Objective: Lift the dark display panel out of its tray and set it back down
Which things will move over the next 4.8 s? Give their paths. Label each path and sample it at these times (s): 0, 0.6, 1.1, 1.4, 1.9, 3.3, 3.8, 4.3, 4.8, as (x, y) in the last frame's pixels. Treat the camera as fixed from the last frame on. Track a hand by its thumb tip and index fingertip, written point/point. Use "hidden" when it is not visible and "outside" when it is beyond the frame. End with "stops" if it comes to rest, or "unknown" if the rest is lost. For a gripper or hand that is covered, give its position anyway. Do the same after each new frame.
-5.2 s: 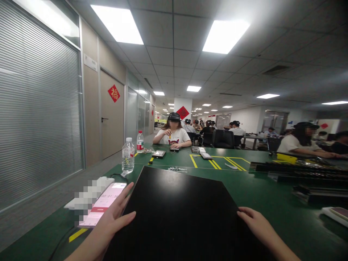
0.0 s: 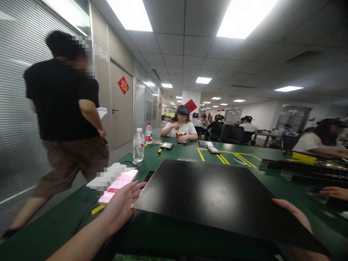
dark flat display panel: (212, 194) (192, 195) (186, 195) (189, 197) (191, 200) (192, 205) stops
left hand: (141, 183)/(148, 182) (142, 185)/(145, 177) (143, 185)/(145, 176) (146, 187)/(146, 174) (151, 189)/(153, 176) (151, 194)/(155, 183) (150, 191)/(151, 183) stops

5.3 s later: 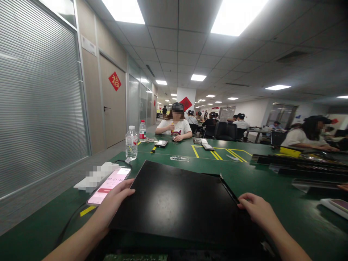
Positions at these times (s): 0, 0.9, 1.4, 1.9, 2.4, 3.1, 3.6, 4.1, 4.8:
dark flat display panel: (181, 200) (180, 201) (180, 201) (180, 202) (180, 206) stops
left hand: (135, 188)/(139, 180) (136, 188)/(137, 180) (136, 190)/(136, 181) (134, 190)/(137, 184) (132, 200)/(136, 195) (132, 203)/(133, 199) (136, 215)/(143, 195) (116, 247)/(143, 211) (112, 246)/(142, 218)

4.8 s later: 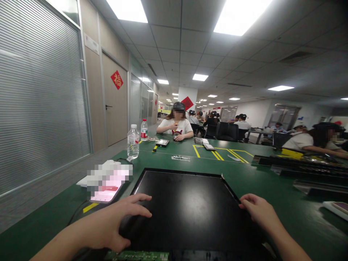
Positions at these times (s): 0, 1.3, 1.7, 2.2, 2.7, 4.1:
left hand: (120, 243)/(148, 216) (129, 203)/(142, 186) (139, 193)/(139, 177) (143, 189)/(140, 179) (145, 191)/(143, 181) (144, 189)/(146, 177)
right hand: (244, 200)/(241, 202) (250, 209)/(242, 202) stops

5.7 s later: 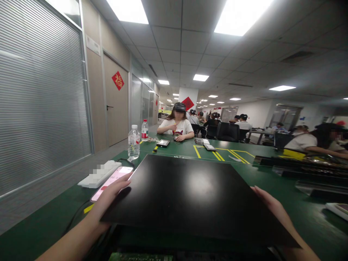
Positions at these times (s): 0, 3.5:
dark flat display panel: (191, 194) (265, 190)
left hand: (132, 179)/(138, 171) (144, 219)/(153, 208)
right hand: (254, 189)/(247, 189) (280, 209)/(289, 207)

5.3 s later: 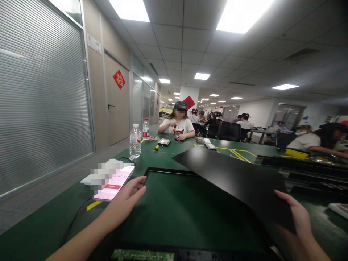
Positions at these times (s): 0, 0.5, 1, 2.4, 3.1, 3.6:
dark flat display panel: (239, 178) (208, 190) (196, 189) (185, 190) (189, 195) (189, 196)
left hand: (144, 186)/(146, 178) (143, 180)/(149, 176) (134, 177)/(139, 168) (137, 181)/(139, 169) (143, 185)/(143, 175) (145, 185)/(146, 175)
right hand: (272, 195)/(274, 191) (263, 196)/(255, 194) unknown

